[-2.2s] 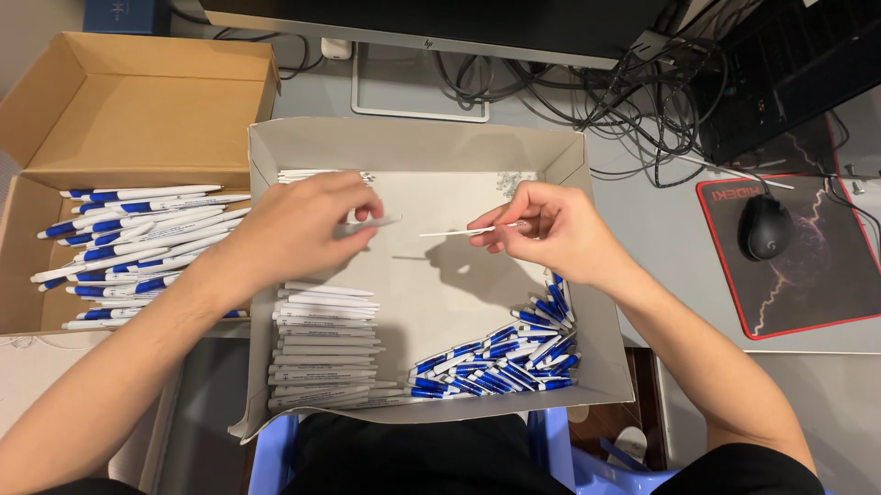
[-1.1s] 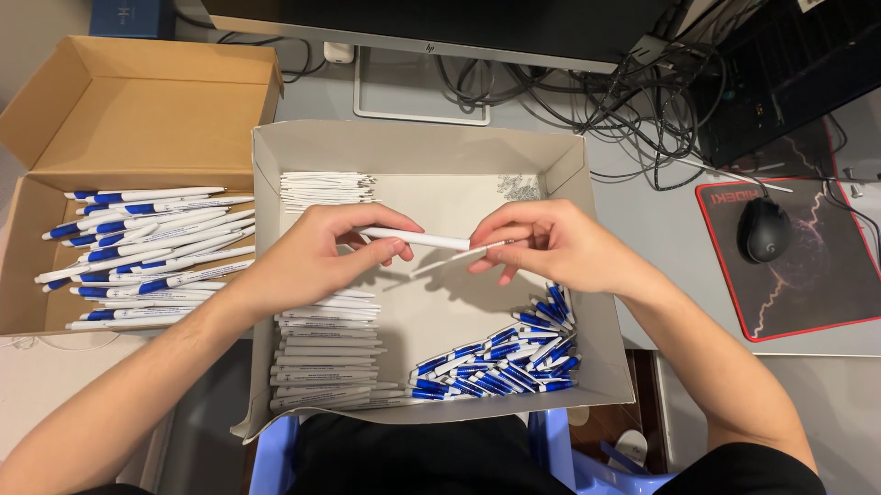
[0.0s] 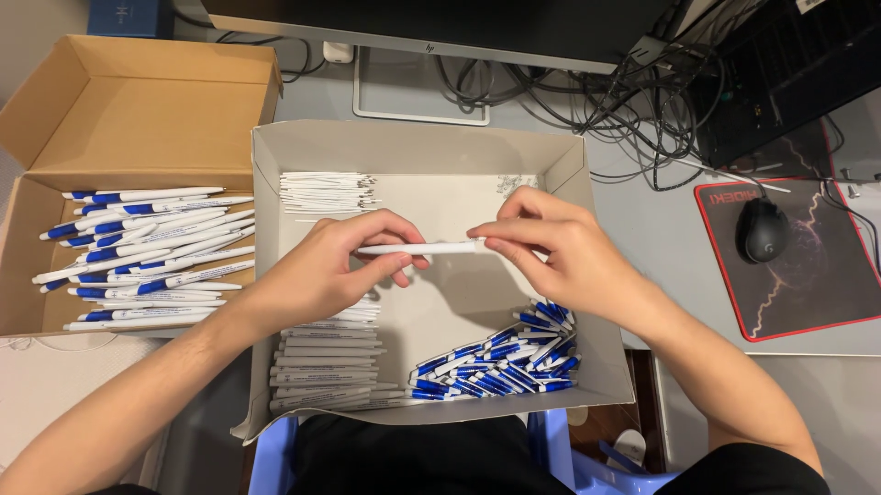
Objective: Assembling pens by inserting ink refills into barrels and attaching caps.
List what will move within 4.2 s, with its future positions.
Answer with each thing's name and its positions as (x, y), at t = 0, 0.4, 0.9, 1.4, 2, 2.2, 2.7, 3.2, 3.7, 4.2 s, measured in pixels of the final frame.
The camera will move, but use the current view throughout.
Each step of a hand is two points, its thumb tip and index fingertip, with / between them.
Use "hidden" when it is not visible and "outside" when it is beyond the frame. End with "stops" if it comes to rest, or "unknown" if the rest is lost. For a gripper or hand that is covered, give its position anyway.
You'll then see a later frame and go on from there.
white pen barrel: (417, 249) (417, 251) (434, 266) (442, 271) (431, 280) (447, 283) (420, 272) (421, 280) (442, 294) (479, 328)
thin white ink refill: (485, 245) (482, 244) (503, 255) (525, 249) (520, 270) (517, 274) hidden hidden hidden hidden
left hand: (406, 263)/(425, 253) (406, 265)/(425, 254) (427, 279)/(443, 269) (435, 278)/(441, 276) (427, 288)/(434, 286) (438, 288)/(446, 286) (408, 290)/(427, 282) (409, 304)/(423, 301) (424, 324)/(441, 299) (451, 360)/(473, 330)
right hand: (492, 236)/(473, 234) (496, 240)/(474, 238) (479, 257)/(458, 243) (591, 205)/(535, 192) (606, 199)/(535, 201) (587, 198)/(516, 222) (538, 229)/(538, 230) (536, 244)/(542, 236) (530, 239)/(534, 237) (532, 244)/(528, 246)

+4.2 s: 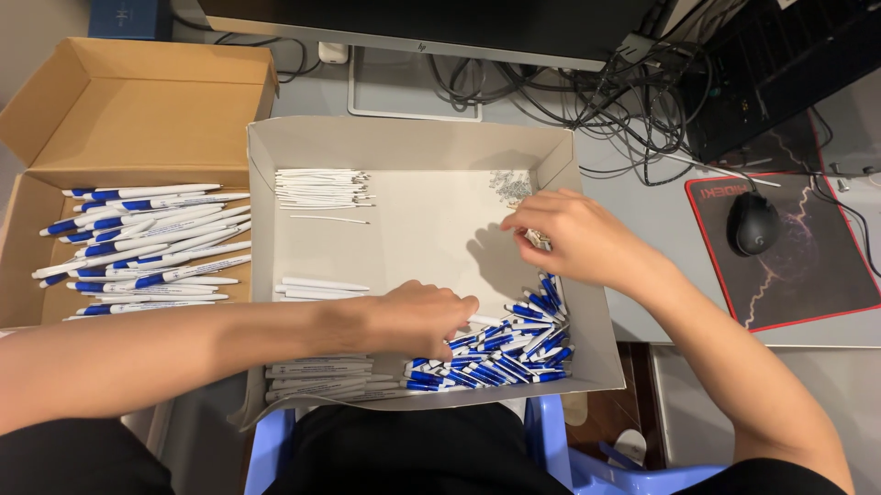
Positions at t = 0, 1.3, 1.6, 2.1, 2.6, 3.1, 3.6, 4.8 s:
white pen barrel: (471, 319) (409, 230) (407, 231) (407, 231) (405, 229) (398, 218) (403, 222) (408, 238)
blue pen cap with white clip: hidden (465, 261) (462, 262) (456, 262) (455, 259) (457, 250) (462, 253) (464, 238)
small pen click plunger: hidden (505, 222) (474, 240) (466, 260) hidden hidden hidden hidden
left hand: (444, 350)/(465, 321) (448, 267)/(417, 252) (449, 270)/(415, 255) (445, 264)/(416, 254) (443, 262)/(412, 253) (448, 261)/(406, 247) (450, 255)/(411, 246) (408, 240)/(431, 234)
right hand: (520, 234)/(516, 236) (520, 214)/(506, 212) (479, 243)/(473, 231) (472, 261)/(471, 263) (465, 265)/(462, 265) (452, 282)/(461, 231) (457, 270)/(463, 236) (476, 248)/(450, 225)

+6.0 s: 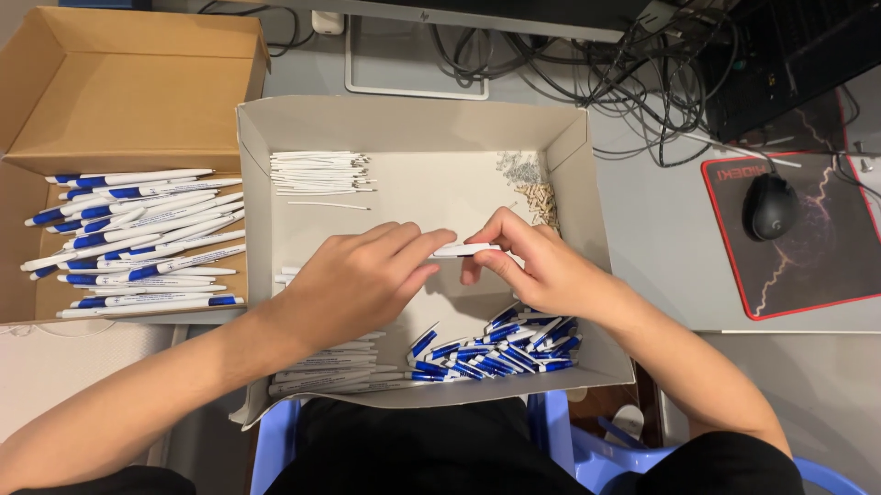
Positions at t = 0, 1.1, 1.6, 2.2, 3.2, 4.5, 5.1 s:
white pen barrel: (429, 254) (438, 253) (444, 258) (448, 261) (434, 259) (436, 249) (306, 197)
blue pen cap with white clip: (475, 249) (469, 254) (467, 257) (468, 261) (474, 258) (477, 246) (305, 116)
left hand: (434, 262)/(448, 237) (434, 260)/(430, 253) (438, 262)/(446, 246) (444, 269)/(449, 249) (445, 272)/(445, 245) (414, 259)/(440, 238) (320, 222)/(332, 191)
right hand: (475, 253)/(470, 251) (474, 260)/(465, 250) (476, 250)/(490, 274) (478, 252)/(481, 271) (474, 265)/(462, 256) (475, 251)/(463, 243) (522, 205)/(491, 189)

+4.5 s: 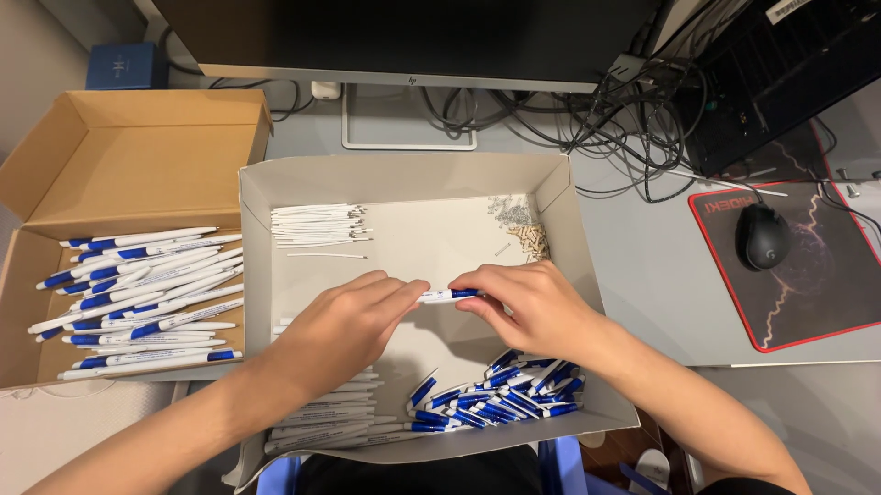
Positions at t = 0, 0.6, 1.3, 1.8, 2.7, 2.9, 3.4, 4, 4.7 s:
white pen barrel: (427, 297) (299, 253) (135, 266) hidden hidden hidden hidden hidden hidden
blue pen cap with white clip: (465, 293) (298, 179) (80, 275) hidden hidden hidden hidden hidden hidden
thin white ink refill: hidden hidden hidden hidden hidden (383, 233) (418, 302) (424, 318) (429, 318)
small metal spring: hidden hidden hidden hidden hidden hidden (453, 296) (449, 311) (447, 316)
left hand: (406, 307)/(430, 286) (312, 275)/(325, 245) (123, 307)/(129, 310) (301, 280)/(305, 268) (345, 247)/(342, 242) (369, 245)/(366, 238) (396, 305)/(410, 306) (406, 321)/(417, 322) (411, 323)/(407, 341)
right hand: (464, 298)/(452, 290) (506, 251)/(476, 237) (513, 254)/(498, 268) (531, 233)/(523, 228) (505, 257)/(501, 250) (494, 255)/(491, 252) (472, 296)/(454, 297) (463, 312)/(448, 309) (457, 311)/(454, 319)

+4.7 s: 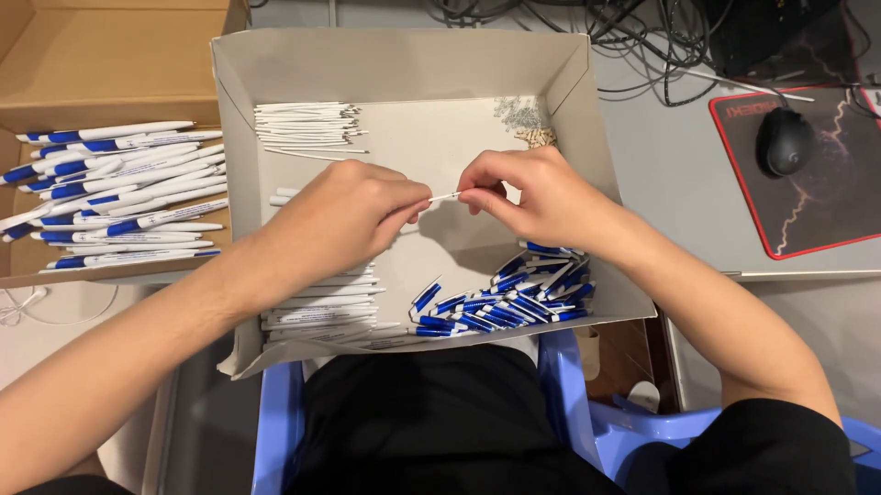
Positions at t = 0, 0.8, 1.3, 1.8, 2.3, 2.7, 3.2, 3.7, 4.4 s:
thin white ink refill: (436, 199) (484, 171) (507, 224) (485, 161) (497, 149) (498, 155) (502, 154) (501, 158) (460, 163)
white pen barrel: hidden hidden hidden hidden hidden (421, 157) (411, 149) (421, 163) (424, 193)
left hand: (416, 205)/(412, 226) (385, 164)/(375, 163) (344, 216)/(343, 219) (362, 229)/(369, 230) (341, 203)/(354, 197) (383, 162)/(377, 145) (365, 157)/(382, 146) (377, 180)/(393, 167) (402, 223)/(419, 212)
right hand: (466, 190)/(464, 198) (502, 161)/(506, 157) (505, 206)/(509, 201) (494, 171)/(485, 173) (492, 148)/(477, 155) (488, 162)/(478, 154) (488, 154)/(478, 153) (484, 156)/(472, 160) (486, 163)/(462, 140)

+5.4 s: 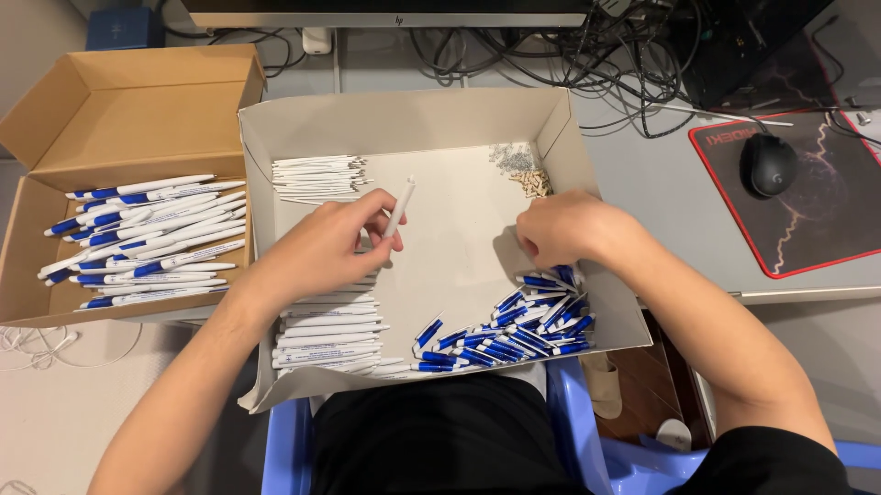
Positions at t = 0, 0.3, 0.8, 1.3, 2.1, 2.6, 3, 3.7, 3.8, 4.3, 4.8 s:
white pen barrel: (398, 210) (375, 215) (374, 201) (374, 215) (381, 219) (387, 218) (387, 221) (390, 225) (392, 225) (385, 222) (405, 214)
blue pen cap with white clip: hidden (513, 185) (451, 212) (409, 237) (410, 248) (416, 242) (419, 239) (423, 246) (423, 247) (422, 239) (448, 219)
small pen click plunger: hidden hidden hidden hidden hidden (494, 162) (442, 228) (429, 234) (428, 235) (426, 228) hidden
left hand: (387, 251)/(396, 231) (377, 246)/(383, 235) (401, 241)/(375, 229) (403, 252)/(372, 243) (404, 259)/(378, 245) (403, 262)/(381, 249) (408, 264)/(388, 253) (410, 267)/(383, 254) (412, 268)/(385, 255) (410, 260)/(383, 249) (440, 258)/(401, 239)
right hand: (546, 260)/(545, 261) (503, 201)/(503, 200) (448, 224)/(442, 210) (455, 191)/(431, 157) (522, 184)/(522, 182) (516, 169)/(509, 167) (458, 221)/(439, 225) (441, 230)/(430, 238) (438, 232)/(429, 239) (439, 230)/(420, 214) (446, 233)/(445, 215)

